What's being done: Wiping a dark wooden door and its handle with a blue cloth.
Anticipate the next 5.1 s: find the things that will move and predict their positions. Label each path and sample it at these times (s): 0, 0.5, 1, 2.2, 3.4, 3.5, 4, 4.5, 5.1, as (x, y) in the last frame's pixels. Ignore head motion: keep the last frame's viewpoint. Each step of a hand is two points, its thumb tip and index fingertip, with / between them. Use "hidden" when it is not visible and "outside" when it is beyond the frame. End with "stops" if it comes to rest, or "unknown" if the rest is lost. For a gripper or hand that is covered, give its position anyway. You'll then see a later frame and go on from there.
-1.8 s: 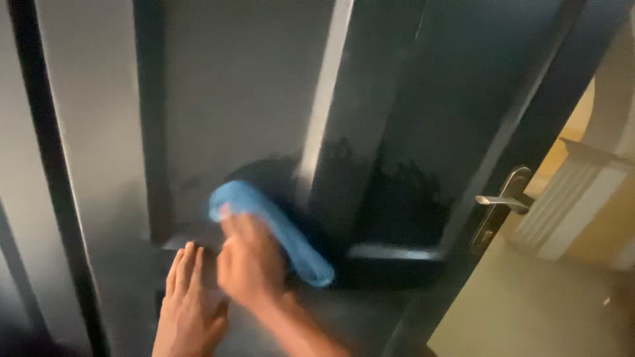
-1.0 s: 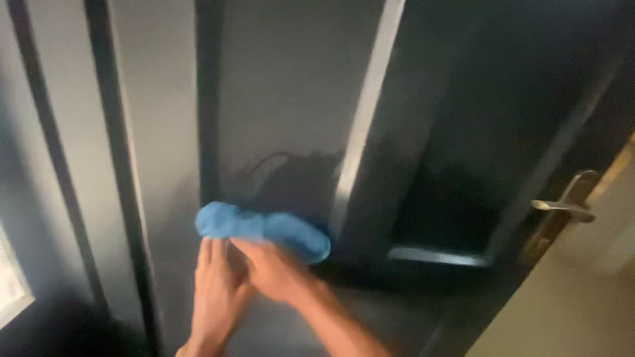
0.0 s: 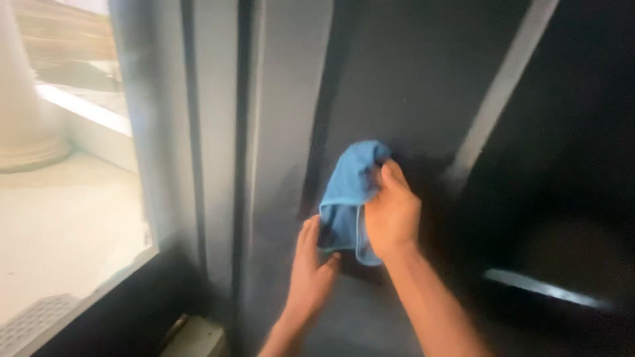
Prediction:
blue cloth: (352, 193) (332, 217) (333, 238) (352, 225) (404, 233) (404, 229) (400, 215) (391, 217) (363, 241)
left hand: (335, 257)/(315, 217) (318, 251)/(302, 220) (322, 261)/(310, 238) (320, 277)/(308, 227) (315, 277)/(306, 226) (318, 283)/(308, 227) (321, 279)/(306, 229) (325, 260)/(312, 226) (326, 269)/(328, 215)
right hand: (379, 171)/(373, 164) (350, 195)/(347, 180) (343, 218)/(341, 203) (360, 199)/(372, 168) (369, 246)/(370, 225) (360, 231)/(376, 198) (373, 220)/(386, 192) (376, 235)/(378, 214) (358, 268)/(355, 259)

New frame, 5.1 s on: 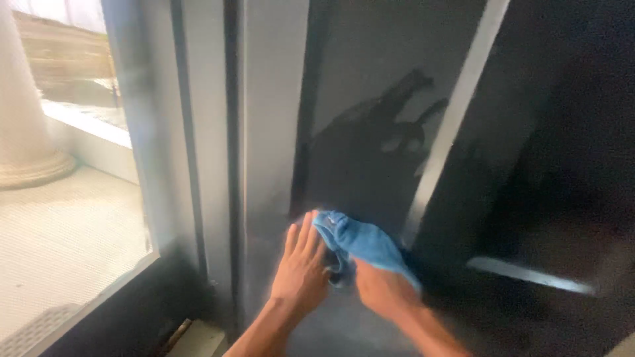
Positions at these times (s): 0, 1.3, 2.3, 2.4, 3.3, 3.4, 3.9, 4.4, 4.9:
blue cloth: (362, 243) (372, 212) (367, 249) (355, 245) (316, 224) (329, 233) (297, 224) (341, 248) (313, 233)
left hand: (327, 270)/(327, 218) (314, 293)/(311, 236) (314, 272)/(310, 230) (313, 270)/(308, 227) (308, 267)/(292, 223) (310, 263)/(297, 226) (329, 283)/(332, 271) (368, 260)/(345, 235) (341, 261)/(344, 246)
right hand: (358, 269)/(355, 261) (364, 206)/(359, 193) (362, 233)/(360, 221) (322, 222)/(320, 214) (317, 221)/(312, 215) (342, 229)/(339, 221) (303, 231)/(308, 214) (429, 230)/(417, 235) (456, 290)/(478, 261)

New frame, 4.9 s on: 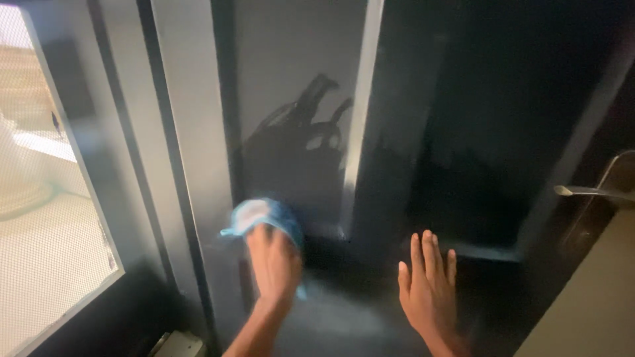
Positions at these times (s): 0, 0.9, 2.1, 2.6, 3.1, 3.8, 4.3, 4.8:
blue cloth: (266, 228) (308, 249) (265, 244) (281, 238) (296, 241) (262, 227) (279, 243) (331, 255)
left hand: (294, 250)/(296, 236) (334, 270)/(333, 248) (279, 235)/(280, 232) (309, 236)/(299, 232) (320, 246)/(318, 241) (297, 250)/(292, 235) (300, 255)/(303, 248) (334, 275)/(337, 260)

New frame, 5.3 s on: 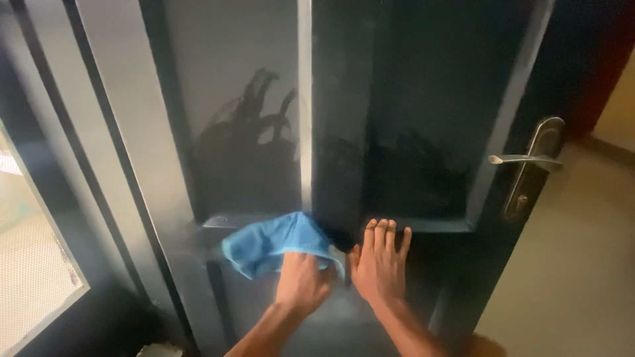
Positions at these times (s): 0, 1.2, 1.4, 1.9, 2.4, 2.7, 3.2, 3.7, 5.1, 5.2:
blue cloth: (281, 244) (249, 242) (300, 249) (388, 211) (384, 230) (402, 237) (438, 241) (406, 209) (326, 237) (346, 214)
left hand: (326, 268)/(318, 239) (292, 256)/(285, 237) (329, 267)/(325, 240) (402, 248)/(407, 222) (396, 261)/(396, 255) (385, 242)/(385, 246) (378, 269)/(392, 232) (402, 274)/(408, 242) (276, 283)/(276, 226) (276, 285)/(275, 226)
right hand: (357, 247)/(376, 220) (362, 246)/(384, 221) (365, 260)/(385, 222) (417, 213)/(422, 203) (399, 237)/(409, 232) (407, 256)/(422, 236) (431, 241)/(444, 223) (406, 230)/(423, 204) (319, 255)/(328, 233) (332, 232)/(358, 206)

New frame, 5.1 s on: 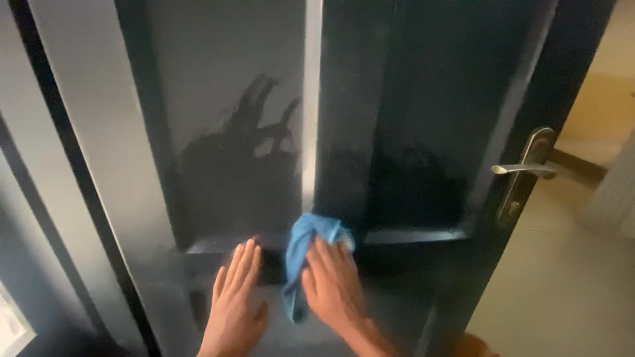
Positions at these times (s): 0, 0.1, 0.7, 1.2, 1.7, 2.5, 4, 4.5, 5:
blue cloth: (311, 250) (331, 224) (393, 235) (364, 242) (375, 245) (345, 243) (259, 243) (272, 256) (247, 254)
left hand: (261, 306)/(258, 243) (261, 307)/(257, 243) (251, 305)/(245, 246) (252, 294)/(238, 248) (250, 290)/(243, 247) (254, 284)/(247, 237) (239, 301)/(214, 248) (228, 306)/(214, 249) (227, 306)/(216, 255)
right hand: (305, 270)/(312, 246) (319, 244)/(344, 215) (372, 255)/(383, 234) (353, 260)/(361, 231) (371, 256)/(382, 229) (337, 255)/(357, 228) (244, 272)/(248, 253) (270, 264)/(276, 245) (245, 294)/(237, 259)

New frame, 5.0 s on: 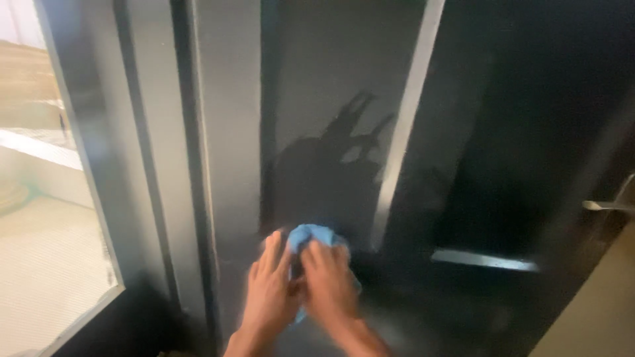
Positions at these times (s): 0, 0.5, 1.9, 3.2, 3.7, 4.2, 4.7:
blue cloth: (317, 246) (314, 238) (417, 266) (454, 305) (385, 304) (374, 286) (363, 273)
left hand: (292, 290)/(289, 241) (276, 288)/(278, 237) (332, 295)/(326, 236) (403, 280)/(369, 234) (378, 292)/(362, 233) (377, 283)/(364, 237) (361, 306)/(354, 270)
right hand: (310, 283)/(307, 249) (310, 262)/(312, 239) (407, 279)/(428, 266) (459, 295)/(467, 293) (394, 291)/(406, 284) (393, 271)/(390, 269) (385, 256)/(382, 255)

